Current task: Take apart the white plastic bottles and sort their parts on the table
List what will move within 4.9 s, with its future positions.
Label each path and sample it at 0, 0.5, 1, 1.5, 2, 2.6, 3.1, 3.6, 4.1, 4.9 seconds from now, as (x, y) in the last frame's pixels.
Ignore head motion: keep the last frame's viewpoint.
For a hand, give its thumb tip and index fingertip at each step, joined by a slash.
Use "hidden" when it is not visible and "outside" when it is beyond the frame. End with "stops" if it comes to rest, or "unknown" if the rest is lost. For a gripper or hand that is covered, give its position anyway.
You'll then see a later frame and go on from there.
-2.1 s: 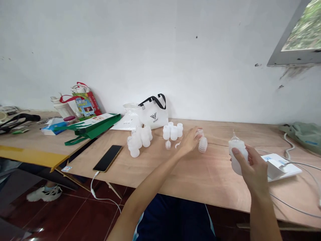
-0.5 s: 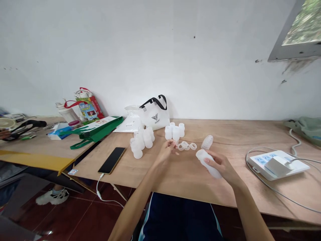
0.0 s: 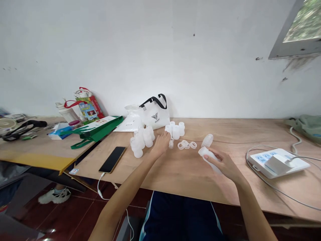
white plastic bottle: (211, 160) (210, 160) (204, 162) (199, 165) (205, 151) (187, 130) (182, 134) stops
white plastic bottle: (136, 148) (136, 148) (136, 148) (136, 148) (136, 148) (136, 148) (136, 148) (137, 147) (154, 150) (170, 171)
clear dome cap: hidden hidden hidden hidden hidden hidden hidden hidden (145, 142) (159, 157)
white screw ring: (203, 151) (202, 152) (196, 155) (190, 158) (184, 143) (190, 148) (186, 145) (186, 145) (182, 153) (177, 145)
left hand: (168, 140)/(170, 139) (170, 141)/(170, 141) (171, 140)/(169, 135) (193, 162)/(195, 156) (184, 142)/(182, 140) (187, 154)/(193, 150) (136, 146)/(129, 141) (142, 148)/(133, 141) (154, 151)/(146, 142) (164, 153)/(164, 150)
right hand: (205, 155)/(202, 150) (203, 155)/(200, 151) (198, 157)/(194, 155) (196, 155)/(191, 149) (202, 151)/(202, 145) (187, 130)/(189, 125) (192, 139)/(191, 134) (188, 153)/(188, 150) (175, 156)/(173, 151) (182, 163)/(182, 170)

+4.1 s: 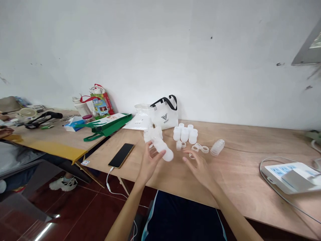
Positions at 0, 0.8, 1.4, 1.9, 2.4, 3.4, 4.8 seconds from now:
white plastic bottle: (164, 150) (179, 172) (175, 169) (188, 176) (187, 168) (187, 170) (243, 160)
clear dome cap: (156, 141) (170, 157) (175, 160) (178, 159) (176, 158) (176, 161) (208, 138)
white screw ring: (193, 155) (188, 147) stops
white screw ring: hidden hidden hidden (181, 164) (180, 162) (181, 165) (243, 149)
left hand: (165, 151)/(157, 142) (175, 154)/(174, 151) (181, 167)/(179, 151) (184, 164)/(181, 154) (183, 161)/(177, 156) (184, 160)/(177, 163) (210, 137)/(206, 133)
right hand: (185, 158)/(183, 153) (192, 166)/(191, 173) (187, 160)/(185, 152) (184, 173)/(181, 170) (183, 173)/(182, 166) (185, 172)/(182, 162) (234, 153)/(239, 149)

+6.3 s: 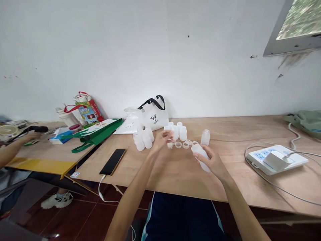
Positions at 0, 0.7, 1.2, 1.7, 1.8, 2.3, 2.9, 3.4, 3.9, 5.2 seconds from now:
white plastic bottle: (202, 157) (207, 156) (204, 157) (200, 162) (200, 163) (195, 154) (208, 145) (196, 135) (191, 129) (188, 129)
white screw ring: (196, 148) (201, 149) (198, 150) (192, 153) (191, 154) (186, 149) (181, 141) (179, 143) hidden hidden
left hand: (175, 134)/(175, 136) (168, 139)/(171, 139) (168, 140)/(171, 140) (187, 156)/(194, 144) (192, 160)/(201, 150) (189, 143)/(186, 152) (181, 145)/(185, 143) (173, 157)/(176, 153) (147, 150)/(149, 148) (137, 140)/(129, 136)
right hand: (195, 154)/(194, 151) (200, 153)/(200, 149) (197, 154)/(197, 151) (198, 149)/(192, 149) (198, 149)/(191, 150) (192, 154)/(193, 148) (206, 146)/(211, 139) (196, 136)/(203, 126) (190, 129)/(191, 123) (205, 143)/(204, 143)

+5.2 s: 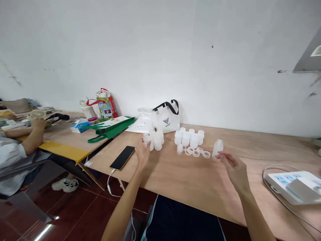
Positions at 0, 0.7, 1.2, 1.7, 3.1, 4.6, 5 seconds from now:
white plastic bottle: (147, 141) (195, 175) (190, 172) (195, 169) (237, 163) (198, 170) (210, 173)
clear dome cap: hidden (186, 161) (181, 160) (187, 160) (224, 146) (223, 143) (223, 143)
white screw ring: hidden (188, 166) (184, 164) (189, 164) (234, 152) (191, 166) (202, 161)
clear silicone nipple: hidden hidden hidden hidden (236, 145) (188, 162) (174, 143)
left hand: (149, 140)/(142, 134) (193, 171)/(187, 159) (185, 163)/(182, 161) (189, 160)/(187, 161) (226, 150)/(223, 136) (193, 161)/(192, 163) (179, 143)/(178, 143)
right hand: (220, 154)/(219, 154) (190, 177)/(188, 172) (186, 176)/(188, 168) (191, 172)/(192, 167) (232, 155)/(231, 159) (192, 172)/(192, 168) (203, 166)/(201, 165)

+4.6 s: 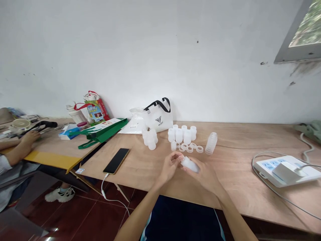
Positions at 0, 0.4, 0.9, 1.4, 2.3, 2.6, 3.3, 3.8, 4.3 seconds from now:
white plastic bottle: (191, 165) (201, 166) (204, 163) (204, 164) (194, 165) (202, 154) (240, 143) (199, 133) (196, 137)
white screw ring: (185, 161) (195, 156) (197, 154) (197, 155) (185, 159) (181, 147) stops
clear silicone nipple: (180, 158) (165, 141) (173, 138) (174, 140) (174, 142) hidden hidden hidden hidden
left hand: (185, 156)/(184, 159) (170, 140)/(170, 141) (171, 136)/(175, 136) (174, 142)/(176, 138) (187, 157)/(189, 154) (184, 146)/(184, 146) (191, 160)/(193, 154) (184, 173)/(186, 175) (184, 174)/(186, 177)
right hand: (184, 167)/(185, 163) (194, 160)/(193, 160) (196, 158)/(197, 160) (197, 158)/(196, 157) (189, 161)/(187, 159) (199, 155)/(198, 150) (241, 148)/(258, 142) (200, 132)/(198, 129) (198, 136)/(197, 131)

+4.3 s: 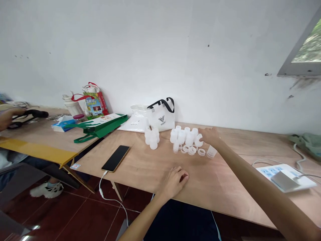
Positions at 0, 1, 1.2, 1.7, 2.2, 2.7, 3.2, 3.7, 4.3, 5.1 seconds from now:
white plastic bottle: (153, 141) (153, 141) (153, 141) (153, 141) (153, 141) (152, 139) (165, 155) (193, 168) (203, 173) (197, 174)
left hand: (187, 177)/(188, 180) (188, 178)/(189, 179) (188, 178)/(189, 179) (187, 178)/(188, 179) (186, 174)/(188, 172) (156, 140)/(146, 133) (167, 150)/(158, 147) (194, 161)/(192, 155) (202, 164)/(201, 159) (192, 164)/(192, 166)
right hand: (201, 139)/(200, 134) (193, 150)/(193, 148) (194, 157)/(192, 154) (195, 148)/(194, 148) (197, 153)/(194, 149) (197, 164)/(195, 153) (183, 167)/(182, 154) (193, 173)/(189, 165) (204, 176)/(201, 165) (198, 176)/(197, 167)

